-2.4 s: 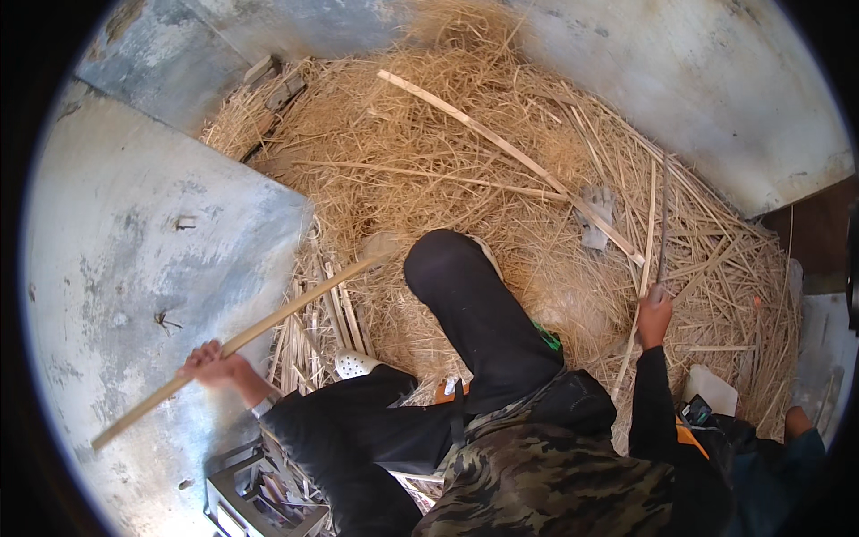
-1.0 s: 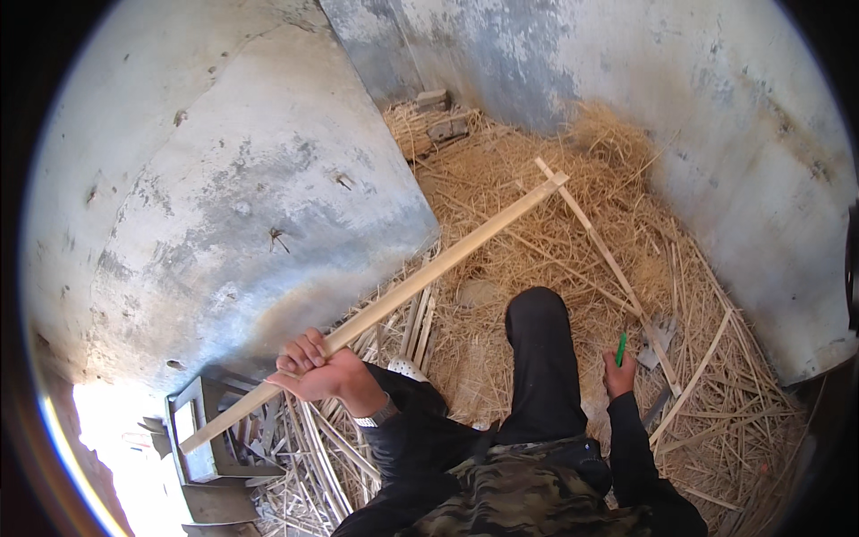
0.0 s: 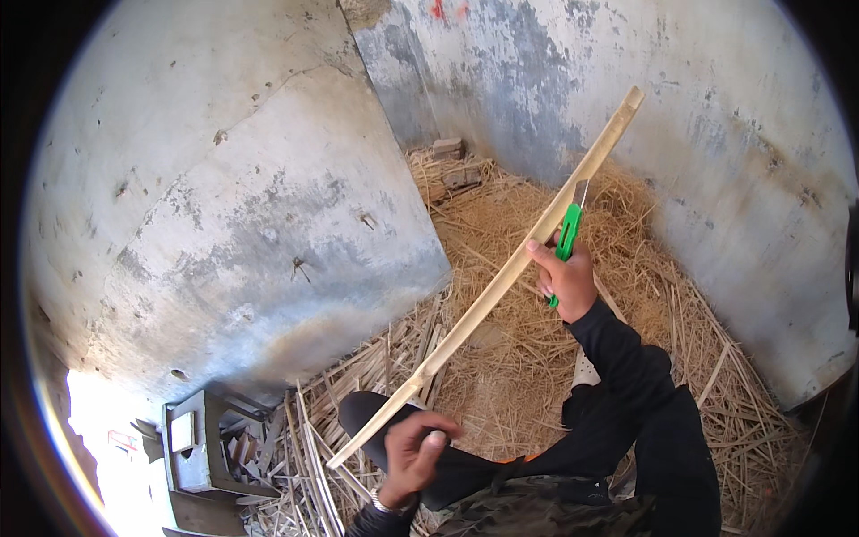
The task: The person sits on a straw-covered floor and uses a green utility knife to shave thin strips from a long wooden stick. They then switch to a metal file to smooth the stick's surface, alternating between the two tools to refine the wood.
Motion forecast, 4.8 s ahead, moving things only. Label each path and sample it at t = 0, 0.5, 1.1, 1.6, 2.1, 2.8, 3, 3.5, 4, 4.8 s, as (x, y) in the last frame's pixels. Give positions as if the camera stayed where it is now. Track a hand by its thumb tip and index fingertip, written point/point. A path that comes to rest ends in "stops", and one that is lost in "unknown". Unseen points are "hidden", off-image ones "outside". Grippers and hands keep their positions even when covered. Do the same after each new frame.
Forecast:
long split bamboo stick: (491, 295) (494, 282) (471, 300) (473, 290) (479, 294) (477, 307) (487, 303) (501, 329) (479, 335) (487, 348)
green utility knife: (568, 235) (529, 224) (566, 247) (512, 258) (493, 293) (492, 304) (509, 276) (517, 289) (489, 338) (504, 332)
left hand: (440, 429)/(452, 422) (477, 339)/(490, 337) (467, 318)/(479, 318) (465, 309)/(478, 306) (472, 324)/(479, 327) (471, 343)/(476, 331) (481, 341)/(483, 323) (492, 396)/(496, 382) (479, 395)/(478, 379) (484, 417)/(481, 401)
right hand: (531, 244)/(542, 252) (513, 244)/(522, 249) (572, 251)/(572, 260) (510, 273)/(527, 282) (486, 307)/(507, 302) (482, 324)/(510, 311) (496, 296)/(524, 294) (507, 308)/(524, 305) (481, 345)/(500, 331) (498, 332)/(517, 325)

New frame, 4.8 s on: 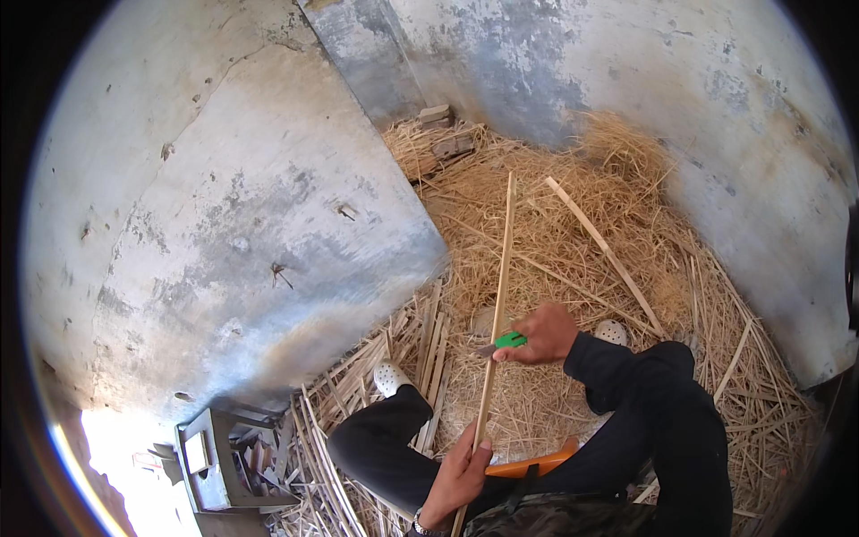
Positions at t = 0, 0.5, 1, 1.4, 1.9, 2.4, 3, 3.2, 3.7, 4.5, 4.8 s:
long split bamboo stick: (491, 360) (560, 366) (494, 353) (487, 365) (484, 362) (481, 366) (503, 371) (506, 375) (458, 373) (448, 364) (451, 363)
green utility knife: (510, 341) (633, 202) (509, 359) (512, 328) (499, 377) (507, 354) (543, 262) (548, 259) (552, 250) (481, 376) (487, 379)
left hand: (491, 443)/(488, 421) (513, 484)/(514, 460) (483, 413)/(497, 394) (483, 419)/(489, 400) (484, 423)/(483, 398) (484, 428)/(473, 399) (491, 461)/(483, 429) (489, 476)/(484, 445) (456, 453)/(462, 434) (434, 440)/(456, 418) (441, 431)/(462, 412)
right hand: (502, 340)/(526, 323) (609, 194)/(630, 220) (499, 366)/(516, 345) (493, 354)/(524, 338) (493, 384)/(526, 362) (497, 361)/(530, 344) (524, 283)/(557, 283) (532, 266)/(567, 274) (539, 260)/(566, 266) (464, 410)/(506, 372) (472, 410)/(516, 369)

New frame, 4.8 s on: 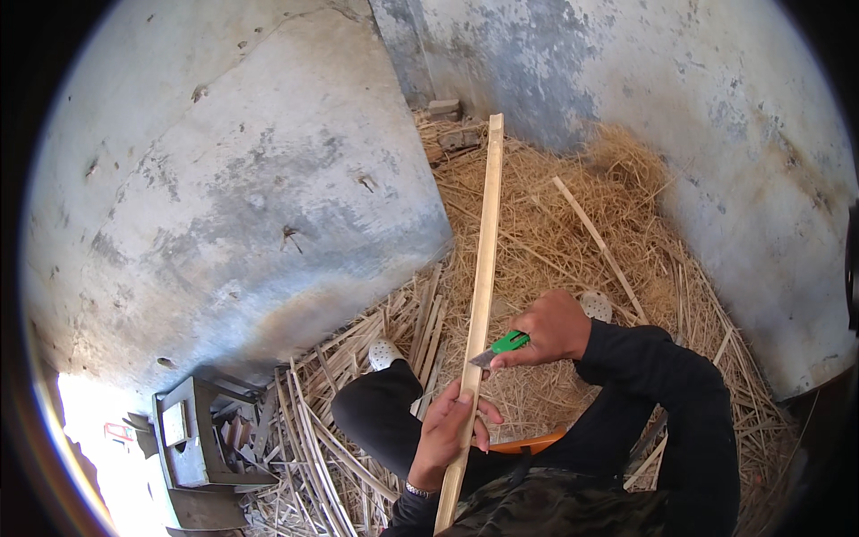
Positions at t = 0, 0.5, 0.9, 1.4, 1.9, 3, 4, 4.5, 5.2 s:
long split bamboo stick: (478, 325) (491, 312) (503, 309) (506, 319) (555, 326) (505, 306) (537, 322) (478, 318) (518, 315)
green utility knife: (510, 342) (513, 328) (522, 321) (526, 322) (628, 198) (532, 306) (580, 208) (530, 271) (556, 230)
left hand: (467, 390)/(482, 375) (490, 383)/(495, 370) (498, 382)/(503, 365) (501, 398)/(505, 384) (520, 423)/(525, 411) (492, 368)/(511, 364) (511, 418)/(524, 420) (476, 370)/(483, 369) (501, 384)/(513, 381)
right hand: (497, 370)/(534, 336) (503, 352)/(531, 321) (513, 343)/(542, 310) (520, 327)/(539, 312) (609, 191)/(626, 217) (518, 326)/(549, 311) (573, 207)/(597, 217) (520, 282)/(549, 280) (532, 250)/(550, 258)

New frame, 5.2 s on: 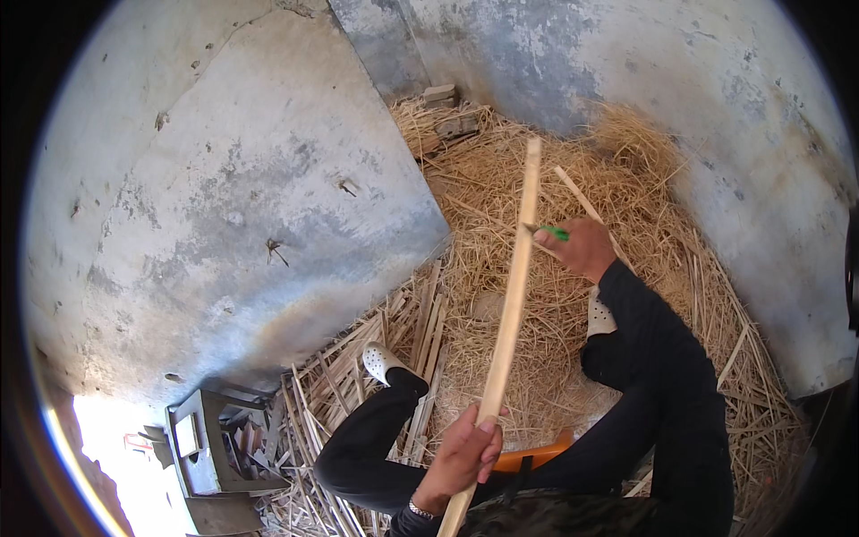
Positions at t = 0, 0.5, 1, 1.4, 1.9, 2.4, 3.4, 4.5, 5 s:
long split bamboo stick: (506, 338) (488, 337) (544, 351) (504, 356) (479, 313) (506, 324) (592, 345) (526, 308) (529, 322)
green utility knife: (554, 232) (523, 281) (601, 198) (572, 240) (516, 312) (548, 243) hidden (568, 223) (576, 238)
left hand: (485, 418)/(501, 410) (483, 419)/(495, 409) (512, 451)/(524, 445) (479, 453)/(490, 444) (472, 406)/(482, 396) (490, 420)/(499, 410) (519, 480)/(526, 459) (496, 391)/(514, 390) (498, 414)/(517, 410)
right hand: (525, 258)/(549, 263) (512, 296)/(543, 280) (587, 202)/(611, 208) (624, 183)/(638, 215) (503, 344)/(528, 314) (531, 262)/(567, 261) (645, 174)/(662, 208) (527, 296)/(554, 289) (552, 253)/(577, 261)

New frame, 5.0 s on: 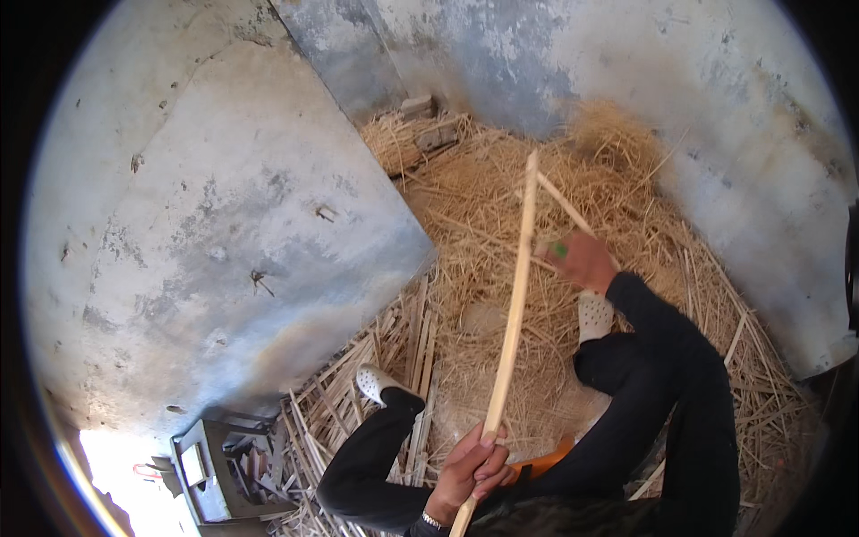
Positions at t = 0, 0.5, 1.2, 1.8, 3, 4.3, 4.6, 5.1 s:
long split bamboo stick: (510, 344) (517, 349) (459, 396) (456, 355) (533, 373) (474, 358) (466, 354) (488, 358)
green utility knife: (557, 250) (565, 228) (533, 288) (496, 349) hidden (508, 301) (500, 302) (528, 270)
left hand: (484, 437)/(503, 432) (487, 453)/(506, 455) (448, 489)/(464, 484) (453, 430)/(470, 426) (493, 493)/(504, 481) (471, 451)/(483, 442) (471, 452)/(478, 441) (478, 466)/(485, 457)
right hand: (532, 268)/(561, 272) (541, 247)/(559, 246) (589, 196)/(607, 226) (480, 365)/(516, 337) (597, 196)/(609, 215) (498, 317)/(515, 301) (497, 306)/(530, 288) (514, 280)/(547, 276)

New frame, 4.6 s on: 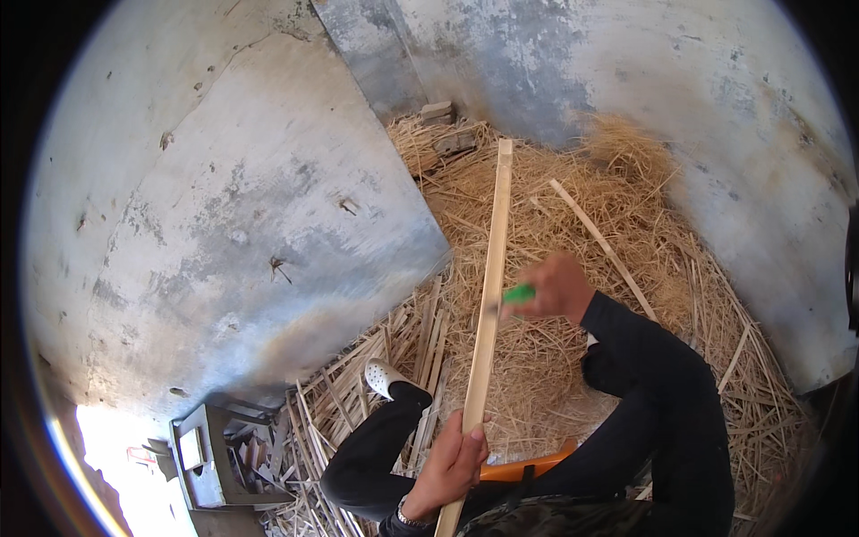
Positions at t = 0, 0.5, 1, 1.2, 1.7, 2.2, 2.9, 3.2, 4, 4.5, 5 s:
long split bamboo stick: (486, 338) (506, 344) (513, 354) (479, 344) (486, 342) (492, 344) (500, 355) (538, 365) (485, 353) (484, 355) (523, 362)
green utility knife: (518, 294) (546, 266) (526, 319) (516, 343) (515, 332) (520, 337) (539, 280) (599, 206) (521, 297) (516, 306) (579, 214)
left hand: (485, 434)/(492, 425) (491, 449)/(498, 442) (496, 446)/(503, 440) (476, 423)/(486, 414) (478, 428)/(492, 420) (484, 434)/(496, 426) (493, 448)/(501, 442) (514, 467)/(522, 460) (479, 431)/(484, 420) (482, 437)/(487, 427) (502, 466)/(508, 451)
right hand: (515, 297)/(547, 283) (532, 273)/(562, 273) (566, 230)/(592, 253) (506, 358)/(530, 333) (502, 366)/(528, 329) (504, 371)/(533, 339) (525, 290)/(548, 276) (578, 206)/(606, 226) (503, 324)/(538, 306) (503, 326)/(536, 305) (560, 217)/(593, 239)

